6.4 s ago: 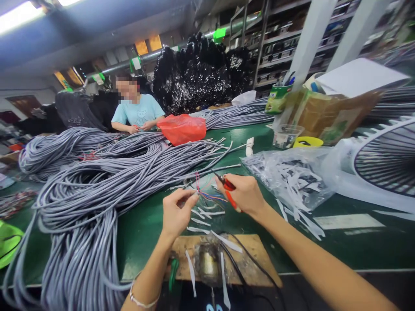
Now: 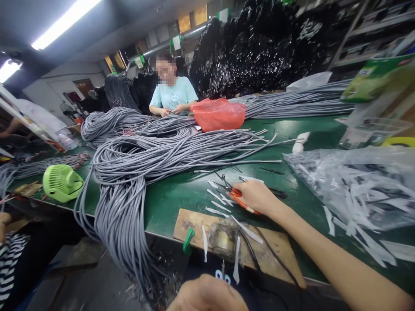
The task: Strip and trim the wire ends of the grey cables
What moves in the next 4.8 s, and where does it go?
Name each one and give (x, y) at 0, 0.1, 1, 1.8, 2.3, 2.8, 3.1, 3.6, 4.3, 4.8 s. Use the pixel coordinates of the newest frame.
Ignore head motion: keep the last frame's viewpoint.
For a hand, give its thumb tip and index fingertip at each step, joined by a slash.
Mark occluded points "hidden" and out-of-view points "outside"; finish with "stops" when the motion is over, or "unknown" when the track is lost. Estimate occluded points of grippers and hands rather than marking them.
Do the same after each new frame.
orange-handled wire cutters: (241, 199) (241, 197) (242, 202) (248, 197) (252, 195) (264, 201) (252, 196) stops
grey cable with white-wrapped end: (240, 162) (240, 162) (240, 162) (235, 160) (208, 164) (180, 167) (203, 171) (212, 172) (212, 176) (214, 183)
thin black pick tool: hidden hidden hidden hidden hidden hidden hidden hidden (223, 202) (236, 183)
right hand: (230, 191)/(238, 196) (230, 191)/(238, 196) (232, 194)/(233, 197) (237, 191)/(237, 193) (239, 190)/(241, 193) (259, 208)/(259, 209) (239, 176)/(228, 175) (232, 174)/(229, 178) (226, 204)/(227, 205) (230, 184)/(234, 187)

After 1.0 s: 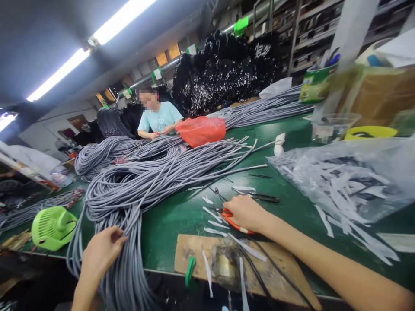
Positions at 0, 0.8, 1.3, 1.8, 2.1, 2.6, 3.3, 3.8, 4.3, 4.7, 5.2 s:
orange-handled wire cutters: (232, 221) (235, 214) (238, 213) (253, 220) (258, 209) stops
grey cable with white-wrapped end: (230, 173) (225, 174) (199, 182) (172, 190) (198, 190) (206, 190) (207, 193) (210, 200) (212, 201) (212, 198) (222, 206)
thin black pick tool: hidden hidden hidden hidden hidden hidden (221, 221) (226, 200) (230, 201) (232, 184) (236, 188)
left hand: (125, 234)/(124, 237) (181, 184)/(180, 187) unknown
right hand: (227, 211)/(230, 214) (231, 207)/(232, 208) (233, 205)/(236, 207) (255, 222)/(256, 223) (230, 190)/(220, 191) (223, 189)/(221, 194) (224, 222)/(225, 224) (220, 201)/(225, 204) (223, 203)/(230, 208) (224, 183)/(226, 194) (218, 185)/(224, 194)

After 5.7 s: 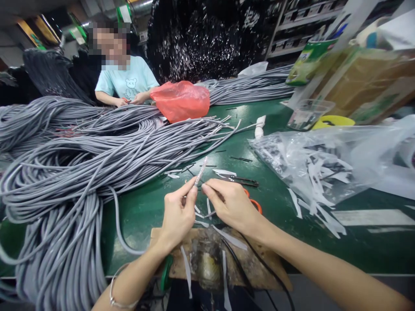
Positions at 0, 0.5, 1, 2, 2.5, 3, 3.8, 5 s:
left hand: (196, 188)/(199, 178) (199, 191)/(204, 180) (196, 189)/(200, 180) (193, 187)/(199, 183) (193, 189)/(197, 184) (192, 188)/(198, 187) (195, 190)/(200, 187) (201, 184)/(197, 195)
right hand: (204, 185)/(211, 201) (204, 184)/(212, 201) (205, 185)/(211, 202) (202, 187)/(199, 195) (205, 187)/(202, 195) (199, 198)/(199, 213) (201, 187)/(201, 200) (202, 184)/(201, 194)

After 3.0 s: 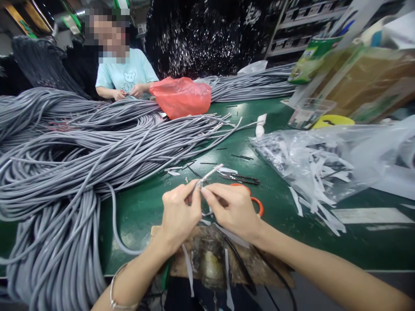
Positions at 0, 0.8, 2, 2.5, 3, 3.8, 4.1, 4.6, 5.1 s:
grey cable with white-wrapped end: (198, 183) (199, 182) (198, 179) (199, 182) (186, 176) (197, 182) (196, 183) (198, 182) (189, 185)
thin black pick tool: (219, 198) (220, 191) (219, 188) (220, 193) (208, 184) (223, 186) (224, 186) (221, 190) (221, 182)
left hand: (195, 185)/(200, 183) (198, 186)/(203, 184) (207, 180)/(200, 191) (199, 187)/(204, 187) (187, 178)/(188, 172) (195, 187)/(197, 181) (196, 187)/(196, 181) (196, 186)/(201, 190) (186, 179)/(189, 192)
right hand: (203, 195)/(202, 210) (205, 183)/(204, 197) (206, 181)/(203, 191) (208, 181)/(208, 196) (211, 184)/(205, 187) (212, 177)/(208, 182) (212, 177)/(209, 183) (206, 181)/(202, 189) (199, 216)/(196, 225)

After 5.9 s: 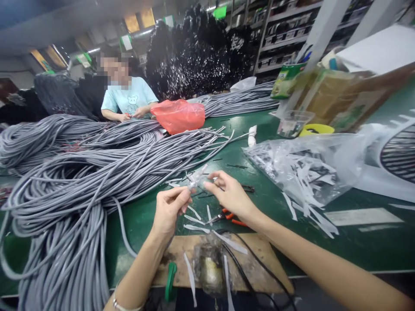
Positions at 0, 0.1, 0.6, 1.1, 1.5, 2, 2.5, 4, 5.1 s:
thin black pick tool: (215, 182) (214, 191) (216, 196) (216, 195) (215, 198) (217, 195) (219, 192) (218, 194) (216, 194)
left hand: (192, 190)/(195, 193) (191, 192)/(192, 191) (192, 193)/(194, 192) (192, 192)/(194, 192) (191, 194)/(194, 191) (189, 194)/(192, 194) (195, 189)/(191, 205) (196, 189)/(191, 206) (193, 191)/(192, 210)
right hand: (204, 181)/(207, 183) (201, 187)/(201, 193) (200, 191)/(201, 204) (202, 191)/(202, 203) (202, 192)/(206, 208) (199, 213)/(197, 223) (206, 186)/(204, 196) (201, 188)/(203, 201) (194, 194)/(196, 187)

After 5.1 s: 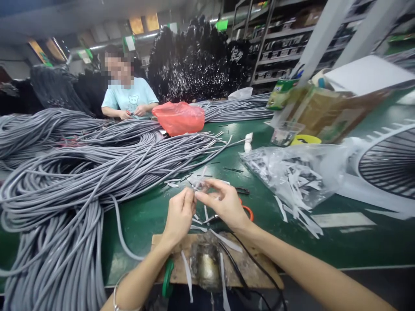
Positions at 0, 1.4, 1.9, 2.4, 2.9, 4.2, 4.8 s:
grey cable with white-wrapped end: (194, 190) (190, 187) (190, 187) (191, 190) (194, 195) (202, 196) (189, 194)
thin black pick tool: (215, 194) (227, 172) (221, 178) (208, 192) (219, 197) (228, 186) (245, 175)
left hand: (194, 189)/(191, 208) (194, 188)/(187, 184) (197, 191)/(191, 184) (196, 191)/(188, 194) (196, 196)/(193, 212) (207, 196)/(192, 197) (190, 196)/(193, 197)
right hand: (195, 192)/(196, 187) (225, 163)/(220, 171) (219, 177)/(214, 180) (208, 194)/(205, 200) (209, 191)/(206, 198) (204, 194)/(205, 180) (232, 167)/(233, 166)

